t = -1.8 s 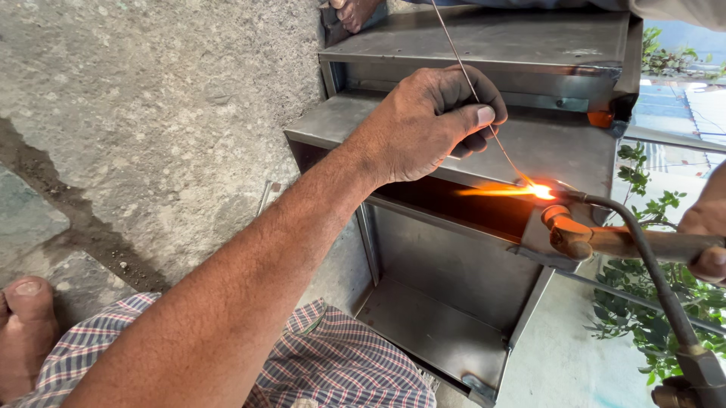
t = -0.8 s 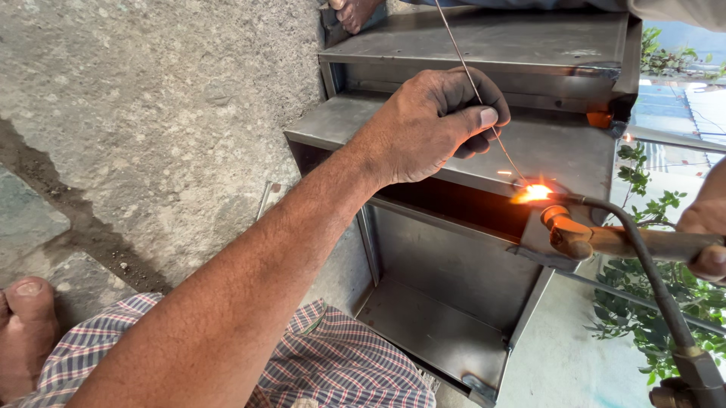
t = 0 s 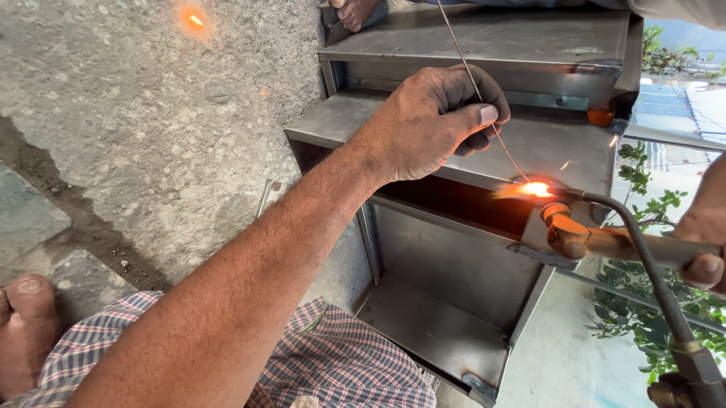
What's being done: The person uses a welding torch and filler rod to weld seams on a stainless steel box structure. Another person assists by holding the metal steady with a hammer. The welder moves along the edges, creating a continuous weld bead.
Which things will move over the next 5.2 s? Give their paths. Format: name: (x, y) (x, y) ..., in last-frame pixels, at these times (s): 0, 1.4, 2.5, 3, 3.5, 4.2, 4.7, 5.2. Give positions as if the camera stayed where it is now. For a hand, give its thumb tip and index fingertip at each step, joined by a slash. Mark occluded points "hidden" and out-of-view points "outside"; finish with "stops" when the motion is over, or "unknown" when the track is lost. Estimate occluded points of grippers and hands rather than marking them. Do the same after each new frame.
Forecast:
gas welding torch: (662, 295) (601, 277) (553, 250) (551, 276) (550, 276) (562, 283) (546, 279) (550, 270)
thin copper filler rod: (475, 87) outside hidden outside outside outside outside outside
left hand: (495, 108)/(501, 120) (709, 48)/(702, 51) outside outside/(724, 57) outside (719, 59)/(704, 63) (667, 41)/(658, 45) (677, 33)/(669, 36)
right hand: (704, 257)/(720, 272) (575, 361)/(591, 337) (524, 335)/(531, 304) (532, 365)/(537, 332) (533, 361)/(538, 335) (540, 369)/(546, 341) (529, 357)/(534, 339) (532, 350)/(537, 332)

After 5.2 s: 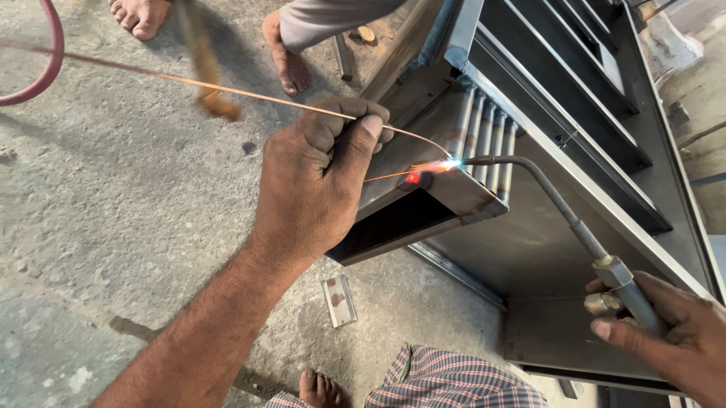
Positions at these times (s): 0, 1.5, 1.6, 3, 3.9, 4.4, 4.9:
thin copper filler rod: (233, 91) (252, 84) (253, 84) (261, 82) stops
left hand: (376, 126)/(383, 121) (384, 126)/(393, 123) (390, 121)/(400, 118) (410, 108)/(418, 105) (397, 115)/(407, 111) (406, 108)/(415, 104) (408, 105)/(416, 101)

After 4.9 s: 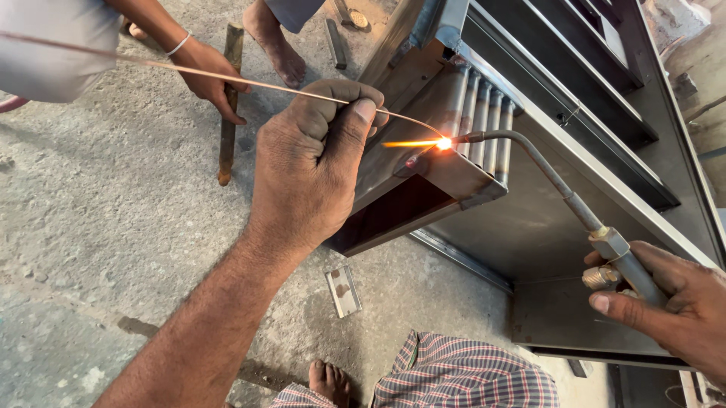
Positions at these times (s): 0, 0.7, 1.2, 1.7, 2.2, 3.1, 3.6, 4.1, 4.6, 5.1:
gas welding torch: (573, 199) (572, 201) (574, 198) (601, 193) (636, 177) (649, 171) (652, 169) (669, 166) (675, 161) (711, 153)
thin copper filler rod: (227, 77) (224, 79) (222, 74) (202, 120) (218, 167) (226, 168) stops
left hand: (380, 92)/(389, 87) (375, 86)/(384, 83) (371, 86)/(380, 84) (297, 102)/(314, 100) (313, 138)/(324, 132) (324, 139)/(337, 131) (325, 140)/(335, 133) (325, 142)/(338, 133) (327, 141)/(340, 135) (333, 138)/(348, 132)
right hand: (588, 293)/(598, 272) (588, 295)/(601, 270) (587, 293)/(602, 268) (626, 297)/(634, 248) (664, 291)/(676, 248) (668, 281)/(684, 232) (672, 283)/(688, 233) (686, 279)/(705, 233) (692, 273)/(716, 215) outside

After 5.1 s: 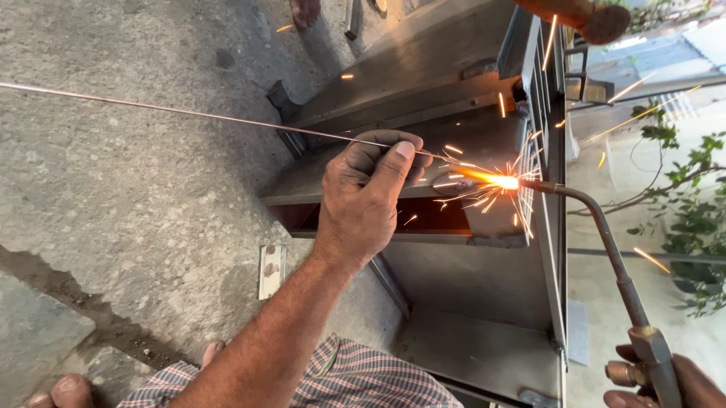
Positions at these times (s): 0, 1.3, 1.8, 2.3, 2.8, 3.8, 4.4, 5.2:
gas welding torch: (626, 286) (656, 283) stops
thin copper filler rod: (255, 124) (244, 126) (241, 122) (239, 120) (237, 119) (249, 117) (253, 115) (255, 114)
right hand: (624, 367)/(640, 353) (671, 348)/(657, 348) (679, 353)/(666, 347) (671, 358)/(666, 333) (676, 353)/(666, 330) (664, 359)/(664, 329) (677, 354)/(670, 332) (677, 363)/(671, 337)

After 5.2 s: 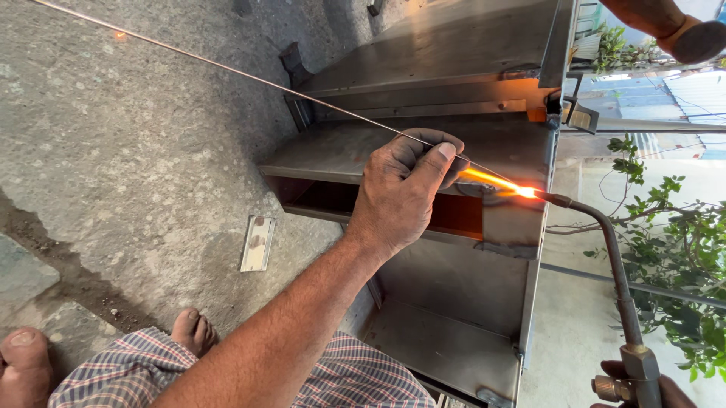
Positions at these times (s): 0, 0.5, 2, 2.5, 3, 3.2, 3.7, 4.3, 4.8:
gas welding torch: (626, 303) (624, 303) (616, 306) (619, 312) (622, 310) (612, 309) (603, 311) (621, 315) (517, 310)
thin copper filler rod: (280, 87) (289, 89) (295, 94) (308, 100) (322, 97) (324, 95) (318, 95) (302, 60) hidden
left hand: (445, 147)/(460, 151) (448, 147)/(463, 151) (453, 153)/(466, 157) (459, 160)/(471, 165) (463, 152)/(478, 157) (463, 157)/(474, 160) (461, 158)/(472, 160) (463, 127)/(473, 122) outside
right hand: (634, 380)/(629, 356) (632, 377)/(622, 355) (624, 379)/(615, 359) (630, 377)/(614, 375) (624, 384)/(610, 374) (613, 382)/(602, 370) (611, 365)/(595, 376) (627, 368)/(591, 371) (515, 391)/(519, 357)

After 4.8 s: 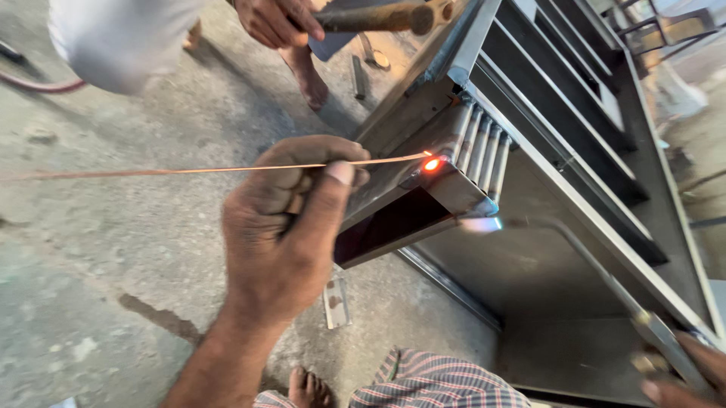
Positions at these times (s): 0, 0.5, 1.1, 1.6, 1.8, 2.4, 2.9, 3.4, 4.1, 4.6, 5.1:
gas welding torch: (615, 286) (477, 274) (461, 280) (456, 290) (449, 285) (439, 284) (442, 286) (448, 288) (471, 298) (490, 303) (558, 293)
thin copper filler rod: (221, 170) (473, 320) (395, 311) (212, 351) (227, 357) outside outside (339, 376) (281, 362) (356, 353) (477, 201)
left hand: (345, 162)/(356, 146) (600, 243)/(611, 223) (465, 266)/(468, 234) (275, 323)/(272, 297) (289, 322)/(286, 294) (356, 346)/(342, 310) (407, 366)/(384, 332) (365, 347)/(357, 323) (308, 341)/(317, 325) (382, 332)/(391, 319) (555, 222)/(548, 214)
right hand: (638, 379)/(642, 339) (498, 348)/(495, 338) (482, 345)/(474, 324) (477, 349)/(470, 319) (473, 348)/(465, 321) (462, 350)/(455, 321) (462, 349)/(456, 327) (467, 349)/(463, 334) (497, 365)/(492, 345) (526, 380)/(518, 365) (568, 372)/(566, 356)

